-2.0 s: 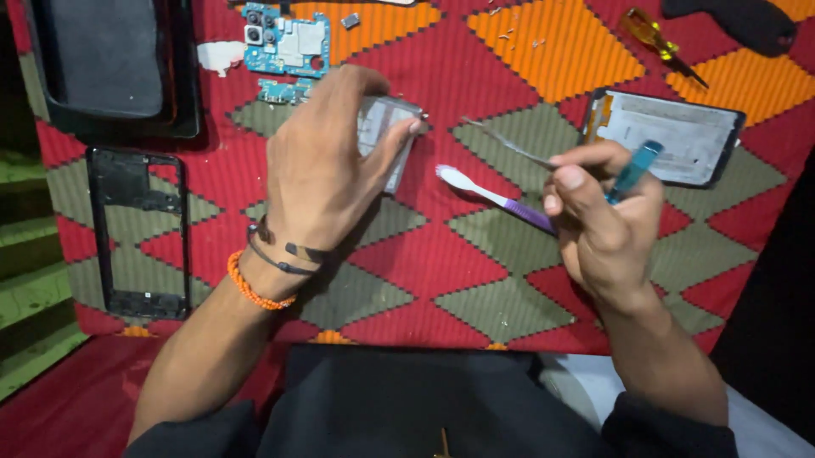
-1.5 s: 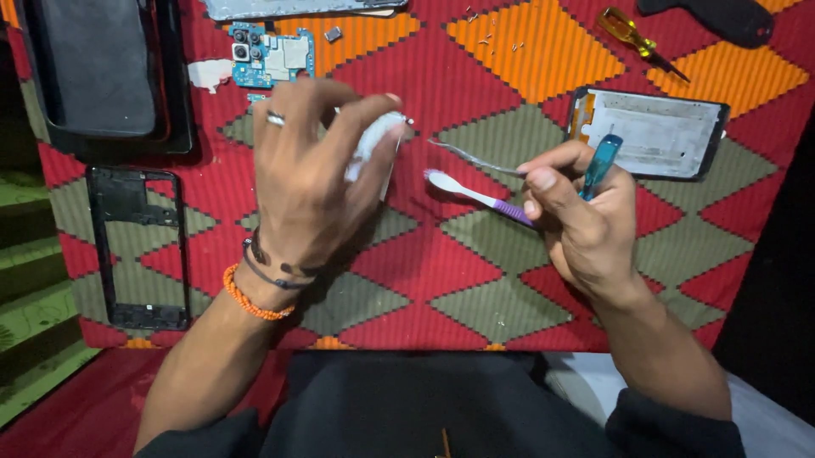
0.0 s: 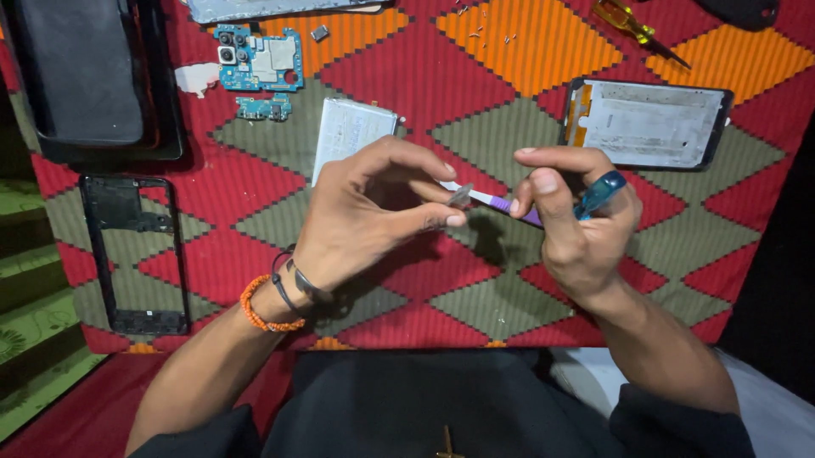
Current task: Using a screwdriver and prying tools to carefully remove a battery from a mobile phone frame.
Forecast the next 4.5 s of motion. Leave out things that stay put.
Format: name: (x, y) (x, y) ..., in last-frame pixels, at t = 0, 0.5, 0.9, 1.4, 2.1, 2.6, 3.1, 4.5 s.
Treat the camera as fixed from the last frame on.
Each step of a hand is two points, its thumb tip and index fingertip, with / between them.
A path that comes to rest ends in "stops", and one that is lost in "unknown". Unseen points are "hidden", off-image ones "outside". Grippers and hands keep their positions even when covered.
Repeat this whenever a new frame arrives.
blue-handled screwdriver: (591, 201) (593, 202) (588, 148) (522, 152) (508, 161) stops
long clear adhesive strip: (460, 195) (423, 156) (426, 170) hidden hidden (461, 206) (461, 215) (452, 204)
left hand: (461, 221)/(448, 178) (400, 157)/(410, 194) (442, 189)/(450, 171) (443, 185)/(449, 171) (446, 208)/(448, 182) (453, 209)/(449, 177) (456, 217)/(453, 203) (449, 211)/(437, 205)
right hand: (540, 171)/(525, 161) (553, 170)/(534, 166) (594, 164)/(565, 155) (489, 151)/(517, 132) (497, 170)/(503, 162) (473, 214)/(483, 202) (466, 232)/(473, 215) (453, 227)/(470, 205)

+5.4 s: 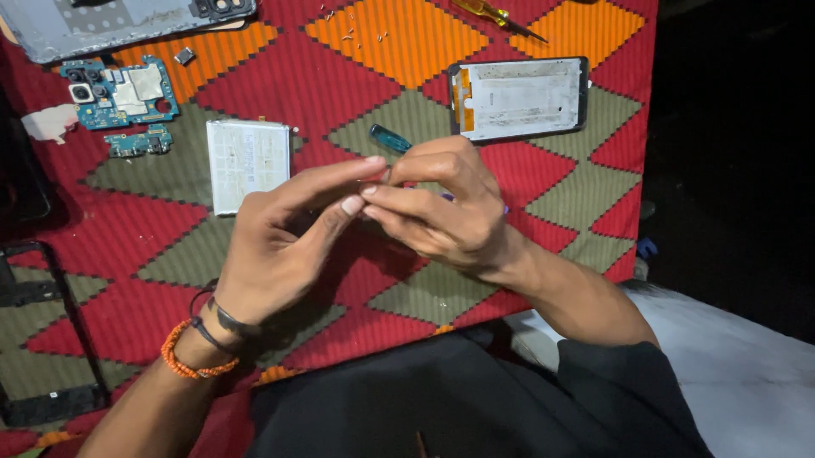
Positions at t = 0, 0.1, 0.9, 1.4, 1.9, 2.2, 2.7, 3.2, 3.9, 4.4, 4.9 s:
silver phone battery: (250, 165) (250, 165) (250, 165) (261, 174) (240, 186) (253, 168) (301, 162) (321, 166) (333, 185) (378, 223) (359, 203)
blue-handled screwdriver: (399, 145) (399, 145) (399, 145) (399, 145) (399, 145) (399, 145) (399, 145) (391, 144) (432, 150) (446, 210) (455, 173)
purple and white toothbrush: (427, 193) (427, 193) (427, 193) (427, 193) (427, 193) (431, 178) (515, 49) (503, 39) stops
left hand: (358, 200)/(373, 166) (355, 199)/(371, 157) (211, 150)/(217, 113) (262, 218)/(265, 125) (255, 198)/(242, 147) (259, 172)/(246, 111) (306, 160)/(293, 113) (303, 166)/(292, 120) (335, 182)/(302, 153) (364, 271)/(382, 178) (371, 212)/(377, 175)
right hand: (368, 203)/(374, 188) (375, 202)/(374, 186) (626, 173)/(642, 127) unknown

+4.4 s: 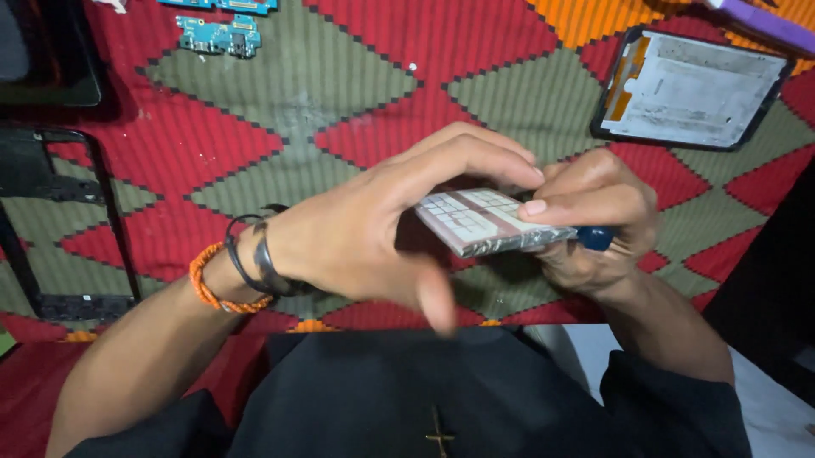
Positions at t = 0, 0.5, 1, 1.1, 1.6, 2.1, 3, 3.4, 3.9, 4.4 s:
silver phone battery: (486, 220) (475, 190) (465, 173) (463, 181) (475, 197) (479, 208) (482, 210) (481, 200) stops
blue-handled screwdriver: (590, 237) (606, 185) (671, 141) (653, 150) (625, 131) (653, 143) (664, 167) (642, 247) (637, 162) (674, 172)
left hand: (461, 279)/(529, 178) (497, 216)/(513, 166) (501, 201)/(515, 162) (503, 204)/(518, 171) (506, 219)/(521, 188) (512, 208)/(525, 198) (511, 213)/(531, 202) (508, 199)/(526, 178) (489, 174)/(521, 168) (503, 187)/(522, 168)
right hand: (537, 241)/(538, 212) (612, 150)/(539, 146) (635, 126)/(653, 119) (619, 142)/(624, 130) (597, 140)/(598, 136) (609, 151)/(617, 143) (605, 180)/(607, 172) (571, 214)/(539, 211) (587, 168)/(595, 156) (624, 172)/(627, 160)

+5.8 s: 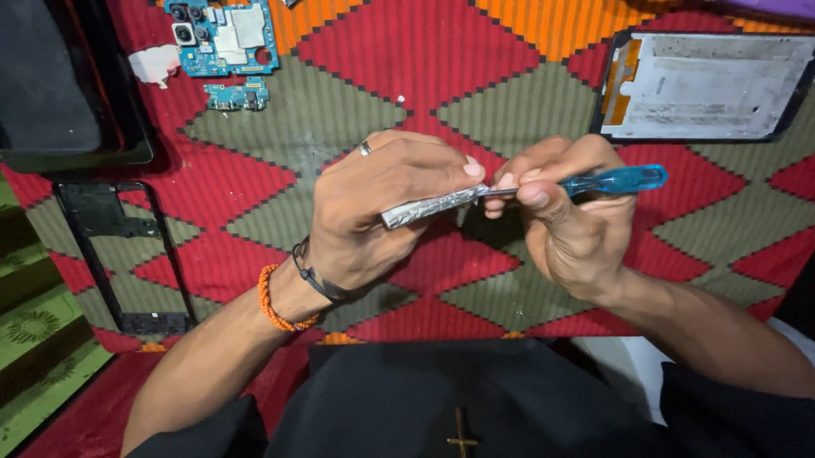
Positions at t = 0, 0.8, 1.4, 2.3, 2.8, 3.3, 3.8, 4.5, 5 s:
silver phone battery: (433, 207) (448, 204) (450, 206) (449, 204) (432, 185) (435, 198) (439, 198) (442, 209) (443, 210)
blue-handled screwdriver: (576, 186) (618, 180) (605, 196) (624, 160) (534, 169) (494, 197) stops
left hand: (449, 187)/(473, 181) (464, 186)/(482, 180) (464, 186)/(481, 177) (461, 185)/(480, 178) (472, 203)/(468, 160) (469, 208)/(435, 171) (474, 211)/(446, 174) (475, 224)/(450, 190) (475, 228)/(452, 191)
right hand: (529, 192)/(535, 184) (573, 167)/(579, 178) (544, 184)/(548, 184) (585, 163)/(571, 174) (501, 168)/(564, 188) (535, 156)/(553, 154) (497, 191)/(502, 185) (495, 211)/(508, 206) (498, 218)/(507, 201)

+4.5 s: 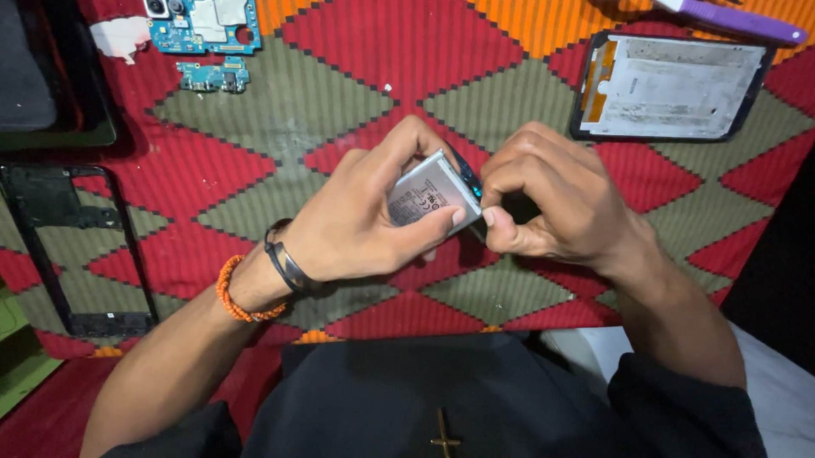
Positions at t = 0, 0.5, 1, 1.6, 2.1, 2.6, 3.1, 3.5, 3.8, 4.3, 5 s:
silver phone battery: (432, 198) (433, 200) (432, 202) (430, 203) (451, 208) (444, 206) (465, 232) (472, 244) (469, 237) (471, 233) (471, 230)
short clear adhesive strip: hidden hidden (486, 209) (495, 213) (502, 217) (499, 206) (515, 204) (571, 166) (556, 155) (541, 146) (597, 175)
left hand: (464, 214)/(440, 180) (465, 218)/(441, 181) (461, 219)/(441, 181) (461, 223)/(442, 190) (473, 234)/(463, 194) (472, 232)/(468, 189) (480, 253)/(485, 230) (480, 239)/(485, 241) (479, 244)/(484, 234) (479, 248)/(483, 226) (478, 247)/(479, 224)
right hand: (483, 201)/(494, 197) (486, 209)/(493, 193) (495, 214)/(479, 185) (487, 201)/(484, 199) (547, 139)/(534, 134) (493, 221)/(508, 183) (557, 176)/(585, 163) (570, 164)/(602, 142) (579, 151)/(572, 134) (556, 140)/(552, 127) (614, 137)/(586, 171)

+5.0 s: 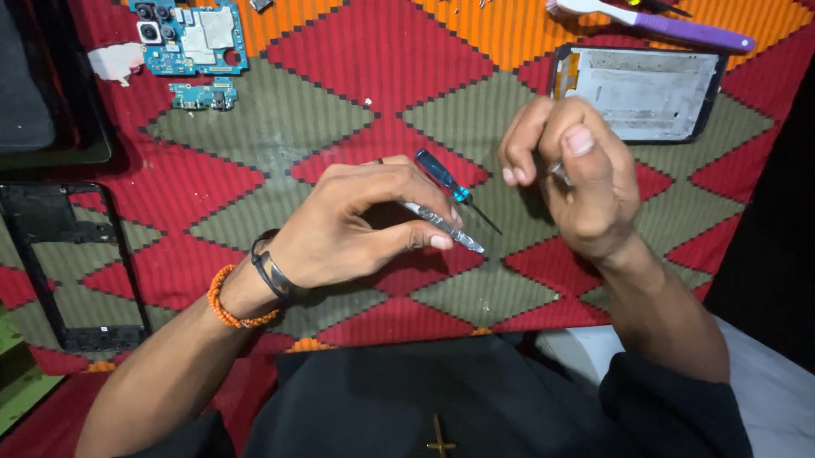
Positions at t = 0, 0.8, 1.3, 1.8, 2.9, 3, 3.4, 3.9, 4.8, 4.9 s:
silver phone battery: (444, 228) (437, 231) (437, 236) (431, 230) (416, 196) (417, 198) (409, 197) (399, 194) (407, 193) (407, 193)
blue-handled screwdriver: (457, 191) (457, 191) (457, 191) (457, 191) (629, 171) (621, 216) (555, 249) (523, 260) (529, 248) (528, 250)
left hand: (452, 244)/(451, 222) (424, 223)/(437, 229) (402, 224)/(435, 237) (401, 216)/(431, 232) (432, 211)/(434, 192) (435, 212)/(437, 195) (439, 206)/(430, 188) (429, 197)/(420, 178) (433, 191)/(425, 179) (434, 191)/(425, 179)
right hand: (569, 136)/(549, 170) (724, 152)/(724, 108) unknown

